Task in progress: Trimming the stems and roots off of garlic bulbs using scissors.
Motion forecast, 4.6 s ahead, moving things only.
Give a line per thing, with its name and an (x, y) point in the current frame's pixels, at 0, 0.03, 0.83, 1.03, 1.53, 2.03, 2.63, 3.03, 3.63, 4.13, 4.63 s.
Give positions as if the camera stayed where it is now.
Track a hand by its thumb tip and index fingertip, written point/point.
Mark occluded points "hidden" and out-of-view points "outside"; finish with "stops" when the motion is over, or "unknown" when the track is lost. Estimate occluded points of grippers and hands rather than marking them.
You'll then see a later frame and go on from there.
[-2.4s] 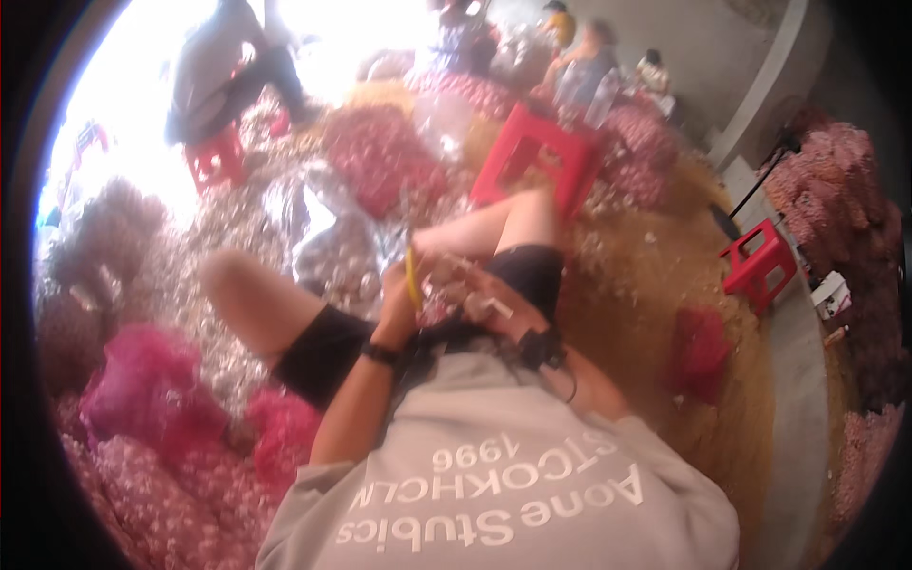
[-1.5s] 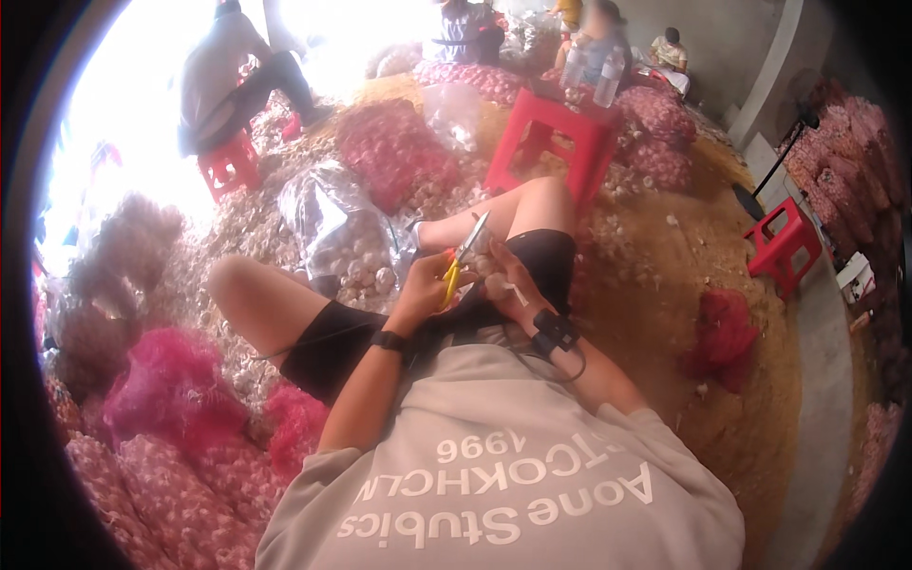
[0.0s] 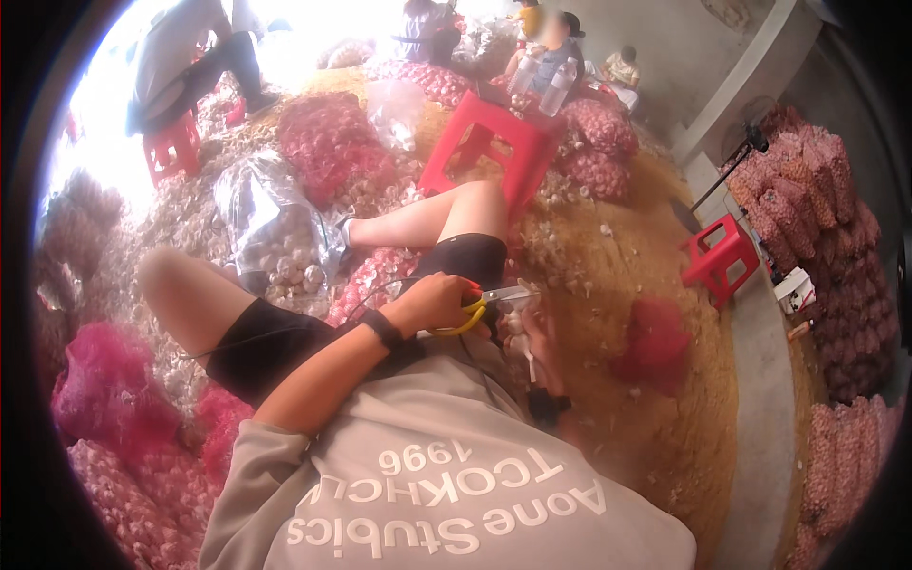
yellow and red handled scissors: (482, 301) (482, 300) (542, 300) (547, 301) (551, 303) (547, 293) (528, 274) (522, 271) (517, 257) (510, 257) (507, 253)
garlic bulb: (519, 304) (519, 303) (567, 304) (570, 305) (583, 311) (572, 308) (547, 292) (543, 288) (536, 292) (536, 303) (530, 303)
garlic bulb with long bent stem: (519, 345) (519, 345) (553, 345) (554, 345) (567, 348) (559, 349) (540, 341) (532, 340) (530, 336) (528, 339) (544, 344)
left hand: (481, 324)/(474, 293) (482, 324)/(474, 293) (540, 304)/(517, 297) (544, 306)/(517, 299) (548, 303)/(528, 298) (544, 297)/(521, 296) (530, 298)/(524, 296) (528, 291)/(520, 299) (527, 281)/(529, 283) (522, 276)/(523, 282) (521, 279)/(523, 269)
right hand: (524, 309)/(526, 288) (524, 309)/(527, 288) (571, 313)/(575, 298) (574, 314)/(581, 302) (580, 320)/(589, 303) (572, 317)/(583, 302) (544, 302)/(550, 285) (530, 301)/(538, 282) (533, 302)/(540, 292) (530, 306)/(537, 305) (552, 307)/(556, 302)

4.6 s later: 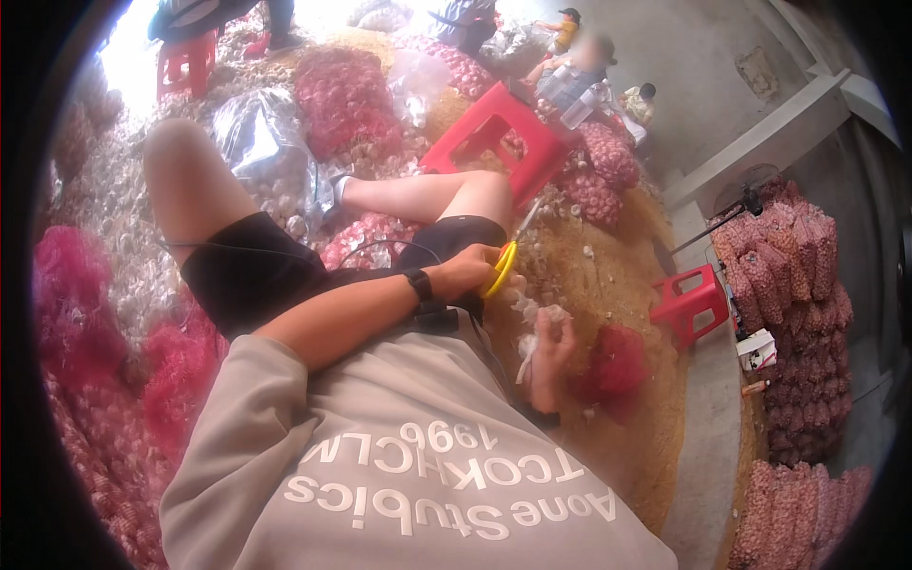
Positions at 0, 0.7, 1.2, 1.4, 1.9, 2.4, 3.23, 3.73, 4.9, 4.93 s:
yellow and red handled scissors: (510, 248) (505, 243) (496, 238) (501, 238) (496, 234) (515, 260) (505, 257) (482, 203) (164, 129) (155, 134)
garlic bulb: (522, 302) (513, 283) (511, 286) (512, 291) (535, 304) (524, 308) (509, 301) (500, 299) (428, 229) (407, 234)
garlic bulb with long bent stem: (527, 346) (533, 361) (504, 331) (504, 335) (520, 348) (516, 351) (504, 345) (515, 342) (455, 273) (436, 271)
left hand: (520, 277)/(520, 267) (517, 271)/(518, 267) (508, 269)/(507, 266) (512, 271)/(512, 265) (516, 265)/(513, 258) (520, 296)/(519, 286) (514, 281)/(507, 283) (492, 230)/(485, 229) (164, 88)/(175, 94) (163, 91)/(174, 99)
right hand: (543, 311)/(547, 307) (547, 330)/(537, 326) (498, 291)/(519, 274) (499, 293)/(521, 281) (534, 307)/(536, 299) (524, 308)/(522, 302) (498, 308)/(513, 291) (500, 305)/(492, 299) (430, 227)/(425, 239) (409, 230)/(407, 244)

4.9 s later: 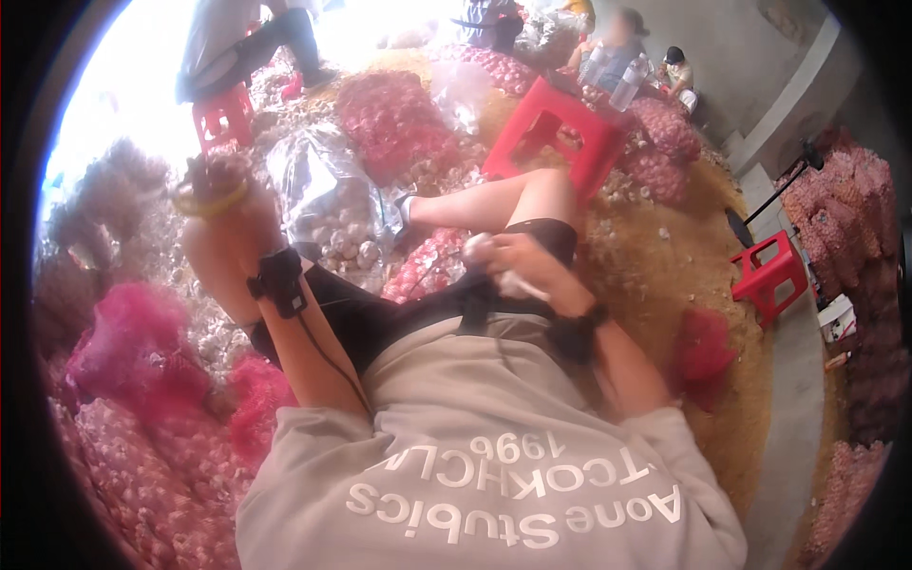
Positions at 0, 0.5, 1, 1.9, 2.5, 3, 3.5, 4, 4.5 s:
yellow and red handled scissors: (208, 197) (218, 191) (467, 198) (537, 283) (533, 285) (533, 286) (534, 281) (534, 273) (529, 255)
garlic bulb: hidden (463, 230) (566, 248) (608, 275) (597, 284) (589, 285) (586, 276) (592, 275) (570, 286)
garlic bulb with long bent stem: (510, 282) (479, 255) (578, 288) (611, 321) (600, 327) (594, 328) (584, 328) stops
left hand: (204, 158)/(218, 162) (232, 153)/(232, 147) (479, 207)/(478, 206) (527, 294)/(532, 276) (531, 317)/(528, 274) (528, 296)/(526, 277) (532, 287)/(522, 275) (538, 284)/(520, 276) (540, 275)/(515, 274)
right hand: (478, 246)/(479, 258) (462, 219)/(458, 215) (561, 248)/(561, 229) (625, 287)/(613, 265) (617, 292)/(603, 279) (607, 293)/(593, 281) (601, 285)/(584, 253) (599, 288)/(589, 265) (587, 276)/(566, 268)

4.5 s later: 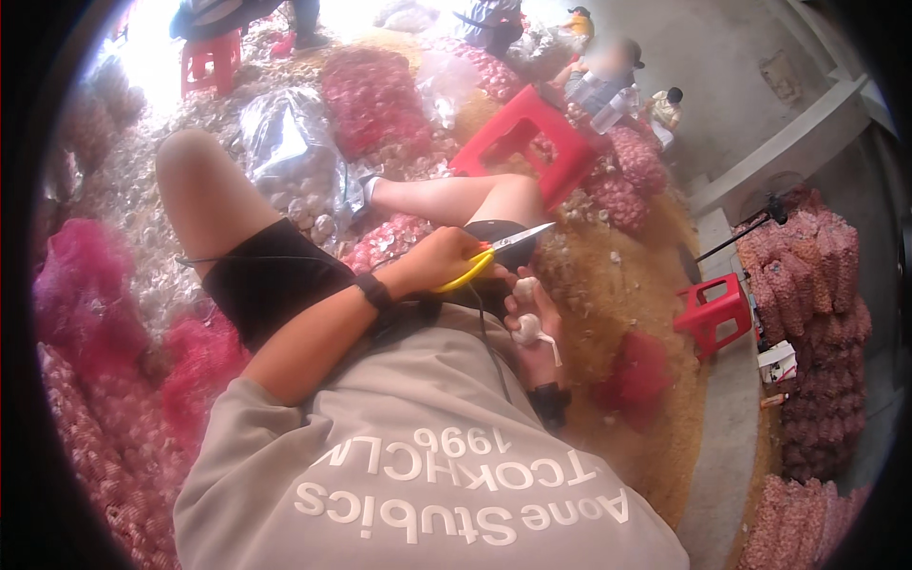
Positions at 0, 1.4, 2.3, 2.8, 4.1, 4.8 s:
yellow and red handled scissors: (489, 252) (489, 243) (462, 241) (472, 240) (478, 252) (477, 255)
garlic bulb: (524, 289) (494, 283) stops
garlic bulb with long bent stem: (527, 329) (510, 320) (501, 318) (496, 318) stops
left hand: (498, 273)/(471, 269) (503, 267)/(489, 274) (483, 258)/(476, 262) (489, 263)/(486, 252) (494, 277)/(485, 273) (486, 283)/(477, 276)
right hand: (543, 281)/(523, 271) (501, 286)/(498, 271) (511, 276)/(499, 269) (497, 281)/(496, 266) (487, 285)/(488, 263) (488, 284)/(487, 269)

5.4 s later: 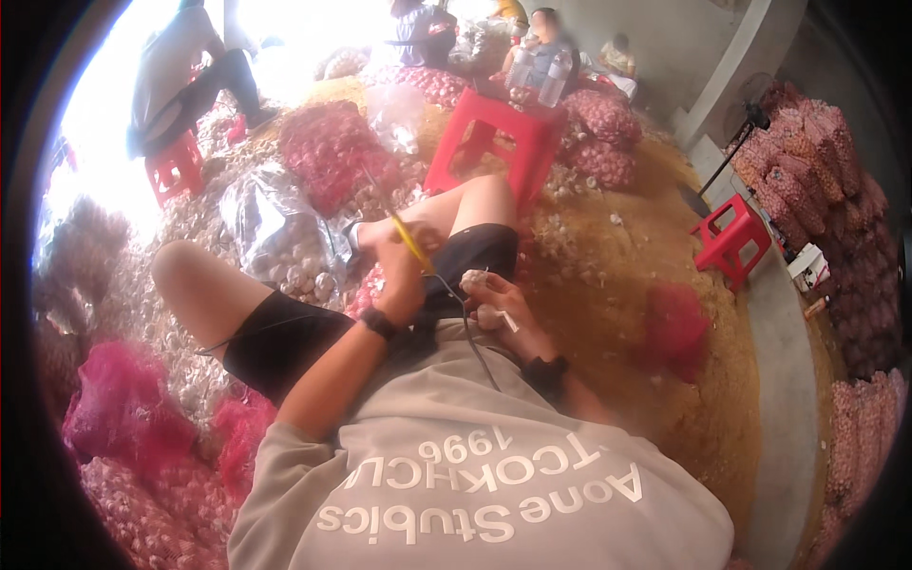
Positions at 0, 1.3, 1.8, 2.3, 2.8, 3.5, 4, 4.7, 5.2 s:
yellow and red handled scissors: (402, 231) (217, 231) (284, 216) (412, 256) (436, 269) (439, 274) (438, 272) (541, 295) (540, 297)
garlic bulb with long bent stem: (489, 316) (434, 266) (458, 267) (479, 264) (494, 256) (490, 255) (484, 257) (564, 301) (556, 310)
left hand: (437, 228)/(438, 229) (235, 212)/(237, 219) (307, 200)/(310, 214) (423, 287)/(411, 256) (443, 294)/(432, 257) (448, 309)/(437, 267) (446, 301)/(435, 267) (534, 297)/(521, 286) (539, 294)/(517, 291)
right hand: (472, 289)/(471, 278) (424, 246)/(412, 242) (462, 257)/(451, 251) (492, 264)/(476, 245) (510, 257)/(493, 243) (499, 260)/(496, 234) (492, 264)/(489, 237) (560, 310)/(574, 286) (557, 311)/(564, 292)

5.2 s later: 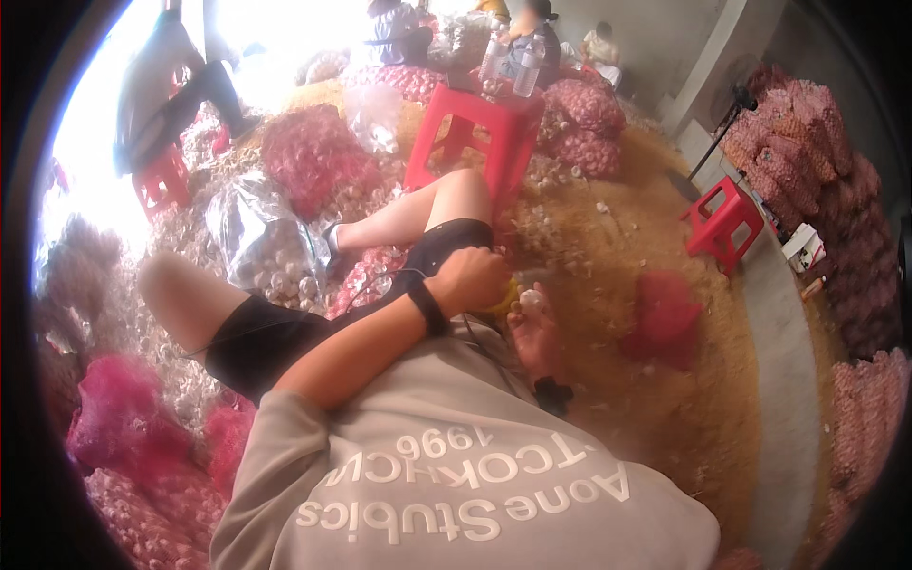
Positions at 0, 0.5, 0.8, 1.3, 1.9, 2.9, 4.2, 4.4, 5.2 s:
yellow and red handled scissors: (512, 289) (455, 273) (457, 270) (454, 269) (454, 271) (385, 217) (371, 220) (364, 199) (154, 282)
garlic bulb with long bent stem: (532, 301) (523, 304) (526, 305) (531, 314) (528, 311) (541, 337) (545, 338) (588, 265) (309, 294)
left hand: (509, 286)/(488, 284) (466, 288)/(444, 299) (466, 284)/(446, 296) (465, 282)/(445, 295) (463, 285)/(444, 295) (399, 216)/(403, 227) (381, 214)/(387, 217) (373, 201)/(380, 202) (163, 279)/(174, 271)
right hand: (532, 302)/(539, 282) (538, 293)/(527, 287) (536, 296)/(525, 289) (544, 302)/(532, 300) (538, 301)/(530, 289) (545, 319)/(539, 322) (556, 321)/(547, 316) (598, 249)/(588, 245) (300, 282)/(299, 287)

